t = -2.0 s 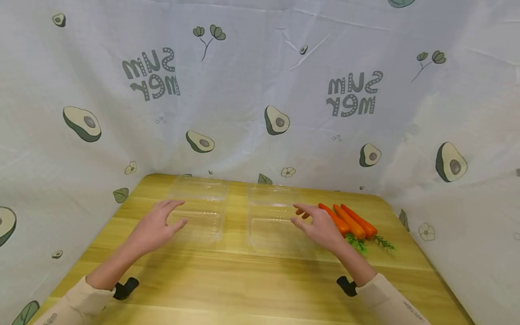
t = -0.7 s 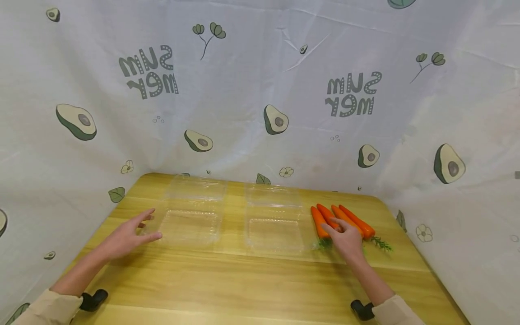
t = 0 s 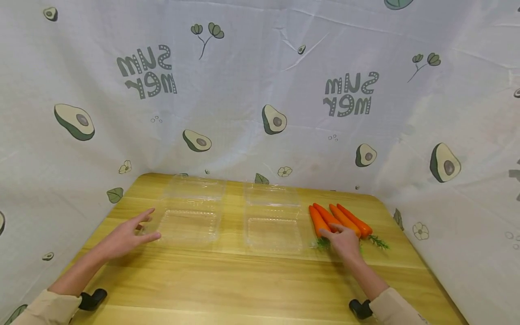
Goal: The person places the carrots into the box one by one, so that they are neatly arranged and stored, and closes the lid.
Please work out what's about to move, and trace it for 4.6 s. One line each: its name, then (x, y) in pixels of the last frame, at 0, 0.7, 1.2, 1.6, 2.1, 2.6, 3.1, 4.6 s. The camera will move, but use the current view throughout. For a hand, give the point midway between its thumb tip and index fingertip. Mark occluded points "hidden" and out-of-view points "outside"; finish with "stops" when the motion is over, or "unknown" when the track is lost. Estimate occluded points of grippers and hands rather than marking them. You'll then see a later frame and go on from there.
orange carrot with green leaves: (319, 223) (318, 222) (319, 223) (318, 222) (320, 214) (312, 204) (319, 205) (256, 189)
right hand: (335, 229) (335, 232) (335, 234) (336, 232) (337, 222) (331, 211) (338, 212) (275, 192)

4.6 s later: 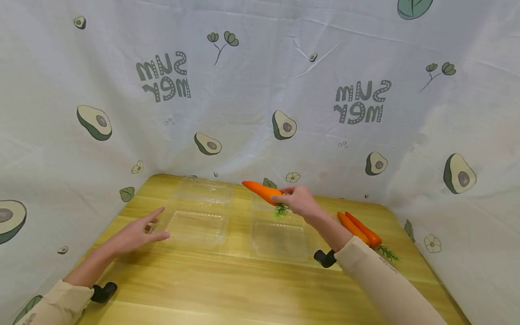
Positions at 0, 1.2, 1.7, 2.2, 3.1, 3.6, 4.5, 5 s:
orange carrot with green leaves: (264, 192) (210, 204) (200, 210) (197, 214) stops
right hand: (283, 197) (228, 205) (216, 210) (216, 216) (223, 219) (228, 211) (262, 206) (283, 207)

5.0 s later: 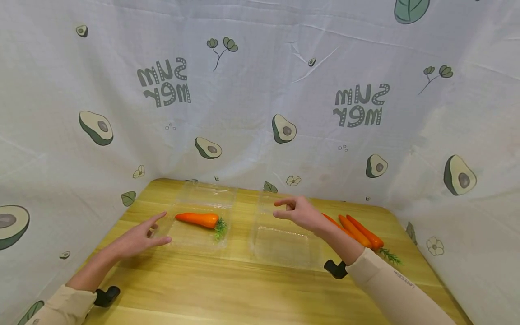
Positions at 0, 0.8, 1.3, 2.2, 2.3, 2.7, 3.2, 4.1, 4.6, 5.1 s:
orange carrot with green leaves: (333, 222) (333, 222) (333, 222) (333, 222) (333, 222) (333, 228) (332, 229) (330, 229) (321, 216) (299, 204)
right hand: (283, 210) (324, 219) (348, 224) (360, 234) (360, 235) (361, 236) (361, 240) (359, 239) (351, 228) (331, 216)

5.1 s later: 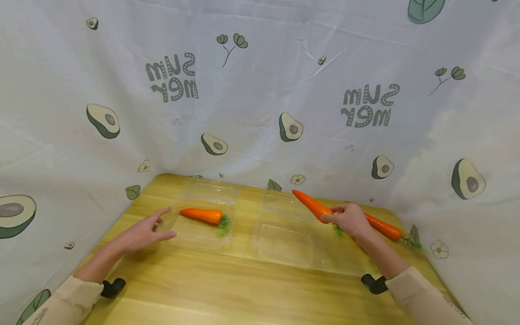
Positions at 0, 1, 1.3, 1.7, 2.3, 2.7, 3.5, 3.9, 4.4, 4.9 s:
orange carrot with green leaves: (314, 207) (266, 194) (253, 194) (234, 200) (209, 209) (199, 216) (198, 227) stops
left hand: (181, 222) (181, 221) (181, 221) (181, 222) (182, 222) (183, 222) (182, 222) (182, 222) (183, 213) (186, 194)
right hand: (335, 217) (287, 201) (275, 200) (254, 204) (231, 213) (221, 219) (223, 231) (222, 232) (227, 207) (246, 195)

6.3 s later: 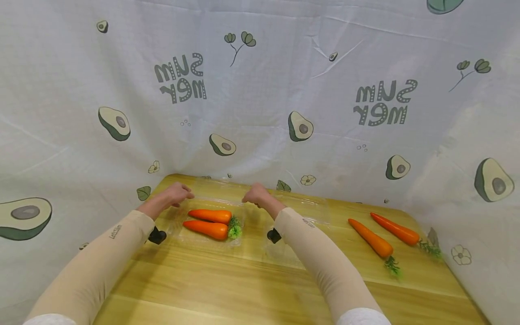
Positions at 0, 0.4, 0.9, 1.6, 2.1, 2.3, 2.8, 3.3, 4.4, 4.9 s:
left hand: (200, 194) (199, 192) (196, 184) (191, 175) (187, 177) (186, 180) (184, 187) (181, 199) (179, 220) (176, 236)
right hand: (255, 199) (255, 199) (256, 195) (253, 188) (253, 191) (253, 194) (252, 202) (250, 211) (251, 230) (246, 245)

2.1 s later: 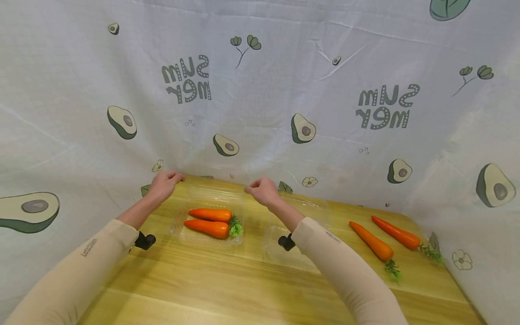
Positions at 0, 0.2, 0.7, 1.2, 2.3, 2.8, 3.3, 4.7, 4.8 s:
clear plastic box with hinged lid: (213, 209) (212, 210) (212, 212) (210, 217) (209, 219) (209, 219) (210, 217) (207, 212) (207, 212)
left hand: (191, 177) (190, 179) (188, 186) (185, 198) (183, 218) (179, 233) (181, 234) (175, 209) (179, 205)
right hand: (255, 192) (255, 194) (254, 202) (253, 211) (253, 229) (248, 244) (250, 240) (258, 224) (265, 223)

